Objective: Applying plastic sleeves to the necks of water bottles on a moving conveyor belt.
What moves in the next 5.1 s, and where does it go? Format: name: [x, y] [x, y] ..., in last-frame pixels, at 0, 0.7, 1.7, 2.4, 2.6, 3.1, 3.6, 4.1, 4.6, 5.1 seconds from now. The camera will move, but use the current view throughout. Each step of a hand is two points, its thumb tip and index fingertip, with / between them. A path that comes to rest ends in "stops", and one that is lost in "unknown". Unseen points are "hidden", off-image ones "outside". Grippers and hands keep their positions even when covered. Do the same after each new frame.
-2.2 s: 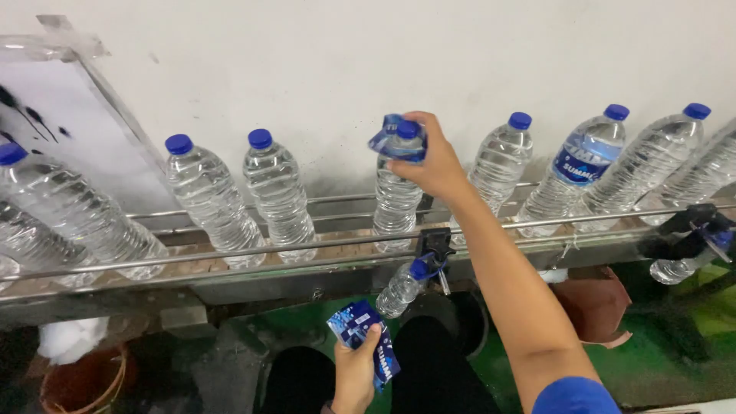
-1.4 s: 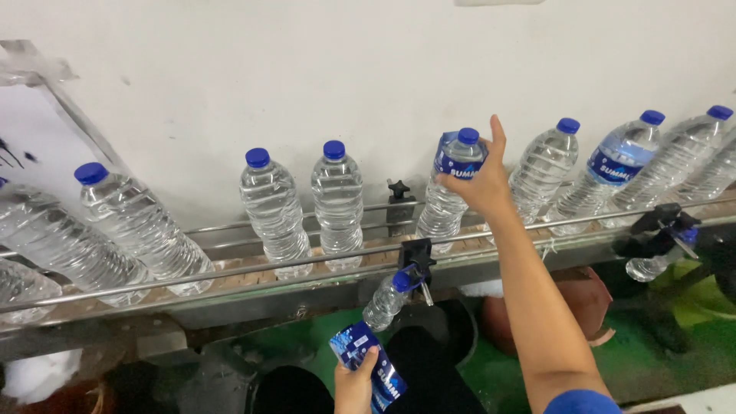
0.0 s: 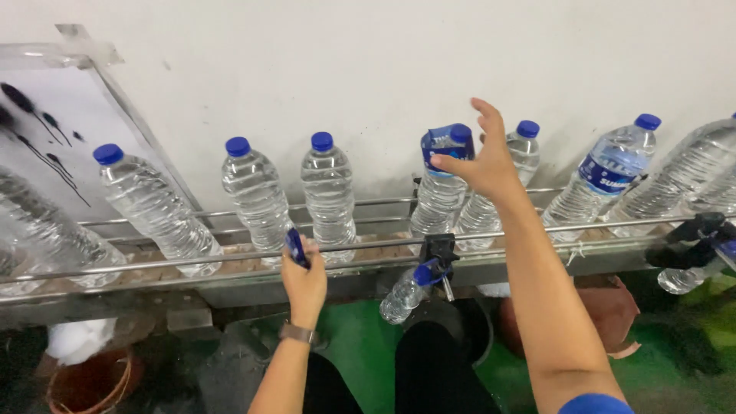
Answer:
first bunch of blue plastic sleeves: [298, 247] [371, 308] [361, 345] [330, 329] [332, 338] [330, 324] [332, 306] [345, 314] stops
blue plastic label sleeve: [446, 149] [610, 169] [610, 169] [610, 169] [610, 169] hidden hidden hidden hidden hidden
blue plastic label sleeve: hidden hidden [431, 162] [494, 178] [494, 178] [494, 178] [494, 178] [494, 178] [494, 178] hidden
blue plastic label sleeve: hidden hidden hidden [313, 302] [327, 104] [342, 183] [486, 187] stops
blue plastic label sleeve: hidden hidden hidden hidden hidden hidden [328, 290] [334, 161] [590, 176] [590, 176]
left hand: [311, 247]/[306, 237] [383, 291]/[378, 288] [373, 329]/[367, 322] [336, 306]/[338, 313] [336, 325]/[337, 307] [337, 309]/[334, 304] [338, 284]/[341, 284] [354, 300]/[353, 294] [348, 288]/[344, 281] [348, 292]/[347, 281]
right hand: [436, 157]/[473, 103] [422, 249]/[463, 211] [416, 177]/[467, 130] [353, 320]/[340, 311] [316, 130]/[339, 140] [335, 202]/[382, 149] [362, 287]/[350, 291] [351, 178]/[369, 116] [356, 278]/[364, 236] [331, 144]/[362, 142]

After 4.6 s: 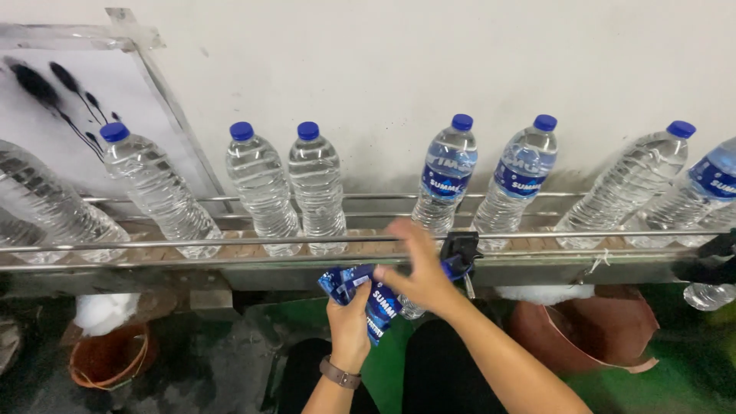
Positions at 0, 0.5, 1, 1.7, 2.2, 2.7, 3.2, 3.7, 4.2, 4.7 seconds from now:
first bunch of blue plastic sleeves: [362, 297] [362, 301] [360, 301] [381, 297] [380, 308] [392, 312] [395, 300] [389, 304] [382, 309] [392, 317]
blue plastic label sleeve: hidden [358, 108] [414, 175] [646, 161] stops
blue plastic label sleeve: hidden hidden hidden [483, 98] [514, 128] [543, 144] [621, 163] stops
blue plastic label sleeve: hidden hidden hidden hidden hidden hidden hidden [456, 101] [477, 129] [517, 132]
left hand: [367, 280]/[363, 274] [367, 284]/[366, 274] [370, 285]/[366, 281] [385, 284]/[391, 270] [389, 293]/[390, 289] [399, 295]/[396, 291] [405, 282]/[403, 281] [396, 294]/[400, 278] [393, 293]/[389, 291] [404, 300]/[400, 296]
right hand: [378, 270]/[386, 229] [358, 137]/[389, 136] [394, 193]/[451, 143] [451, 124]/[461, 116] [481, 140]/[494, 123] [505, 151]/[591, 111] [436, 256]/[454, 226] [427, 135]/[434, 134] [452, 157]/[496, 106] [490, 151]/[549, 100]

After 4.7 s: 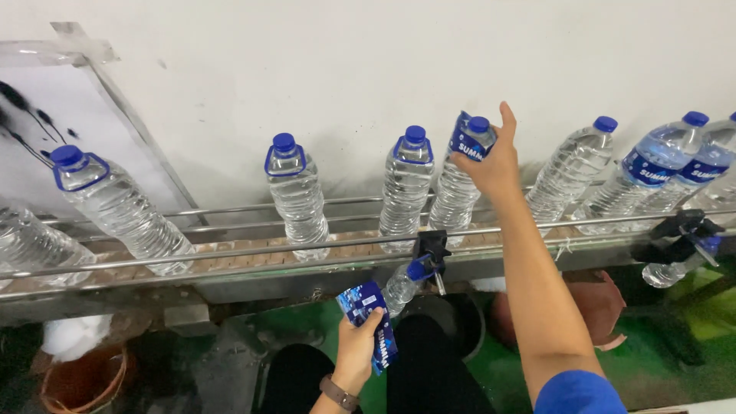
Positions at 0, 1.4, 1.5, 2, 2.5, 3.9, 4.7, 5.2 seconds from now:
first bunch of blue plastic sleeves: [369, 322] [385, 336] [381, 337] [374, 349] [356, 366] [329, 332] [323, 327] [357, 351]
blue plastic label sleeve: [471, 139] [595, 169] [595, 169] [595, 169] [595, 169] hidden hidden hidden
blue plastic label sleeve: hidden [443, 153] [451, 158] [487, 177] [530, 172] [530, 172] hidden hidden
blue plastic label sleeve: hidden hidden hidden hidden [379, 353] [658, 167] stops
blue plastic label sleeve: hidden hidden hidden hidden hidden hidden [350, 340] [293, 162]
left hand: [380, 305]/[377, 301] [397, 324]/[396, 326] [390, 322]/[387, 316] [385, 335]/[379, 328] [370, 353]/[369, 347] [329, 311]/[327, 310] [343, 329]/[344, 319] [366, 338]/[360, 331]
right hand: [453, 155]/[505, 105] [427, 170]/[445, 118] [444, 171]/[486, 115] [464, 195]/[524, 160] [378, 371]/[377, 368] [364, 236]/[410, 185] [368, 323]/[372, 334] [315, 178]/[316, 147]

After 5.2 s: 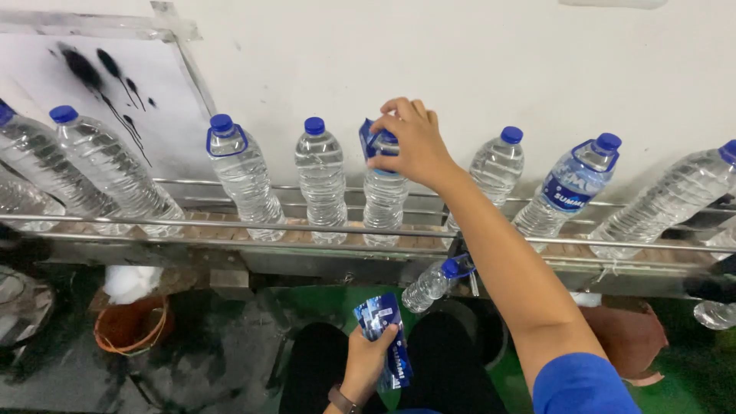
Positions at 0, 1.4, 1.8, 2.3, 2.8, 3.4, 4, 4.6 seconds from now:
first bunch of blue plastic sleeves: [384, 336] [377, 346] [397, 353] [389, 350] [382, 345] [375, 346] [384, 351] [362, 335]
blue plastic label sleeve: [379, 140] [559, 171] [559, 171] [559, 171] [559, 171] [559, 171] [559, 171] hidden
blue plastic label sleeve: hidden [412, 328] [447, 133] [477, 152] [681, 172] stops
blue plastic label sleeve: hidden hidden hidden hidden hidden [464, 110] [456, 145] [717, 173]
left hand: [395, 325]/[388, 318] [392, 326]/[391, 320] [404, 341]/[403, 332] [396, 338]/[392, 333] [388, 329]/[387, 329] [373, 327]/[384, 322] [389, 335]/[383, 330] [368, 319]/[369, 316]
right hand: [368, 165]/[372, 136] [416, 338]/[412, 343] [413, 158]/[418, 145] [444, 175]/[499, 114] [482, 204]/[556, 178] [408, 149]/[409, 152] [411, 174]/[454, 114] [373, 340]/[373, 298]

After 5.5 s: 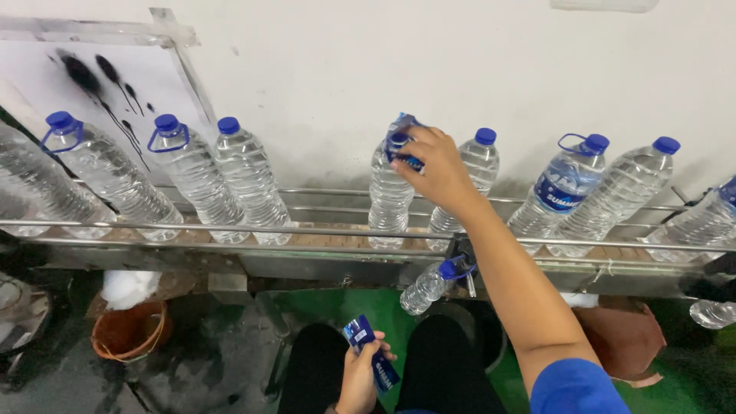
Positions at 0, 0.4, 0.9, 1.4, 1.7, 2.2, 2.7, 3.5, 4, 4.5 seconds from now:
first bunch of blue plastic sleeves: [370, 351] [374, 355] [382, 359] [390, 342] hidden hidden hidden hidden hidden hidden
blue plastic label sleeve: [404, 143] [435, 158] [493, 156] outside stops
blue plastic label sleeve: hidden hidden hidden hidden [398, 327] [396, 146] [459, 157] [569, 179] stops
left hand: [377, 339]/[381, 332] [378, 344]/[382, 330] [378, 345]/[386, 337] [387, 326]/[380, 352] [383, 336]/[394, 331] [330, 212]/[289, 185] [368, 340]/[366, 317] [361, 362]/[370, 350] [361, 379]/[373, 361] [408, 366]/[416, 354]
right hand: [392, 164]/[396, 157] [415, 178]/[430, 130] [464, 175]/[524, 126] [456, 250]/[498, 221] [412, 321]/[418, 333] [386, 182]/[386, 144] [425, 174]/[496, 130] outside outside unknown

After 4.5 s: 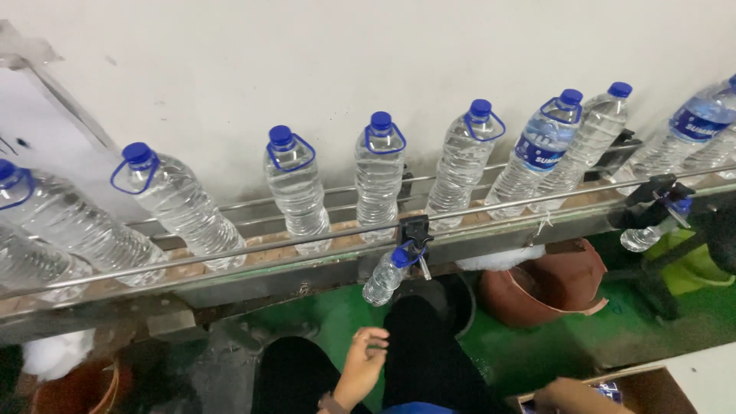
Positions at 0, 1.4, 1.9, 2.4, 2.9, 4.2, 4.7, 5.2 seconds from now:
second bunch of blue plastic sleeves: hidden [346, 304] [345, 304] [339, 290] [334, 297] [336, 312] [344, 329] [322, 314]
blue plastic label sleeve: hidden [241, 179] [338, 165] [553, 157] stops
blue plastic label sleeve: hidden hidden hidden hidden [248, 122] [433, 168] stops
blue plastic label sleeve: hidden hidden hidden hidden hidden [287, 138] [349, 145] [394, 163]
left hand: [383, 351]/[388, 338] [350, 291]/[350, 280] [358, 290]/[351, 284] [350, 276]/[343, 271] [339, 285]/[340, 275] [342, 298]/[338, 288] [352, 314]/[343, 307] [327, 296]/[320, 292]

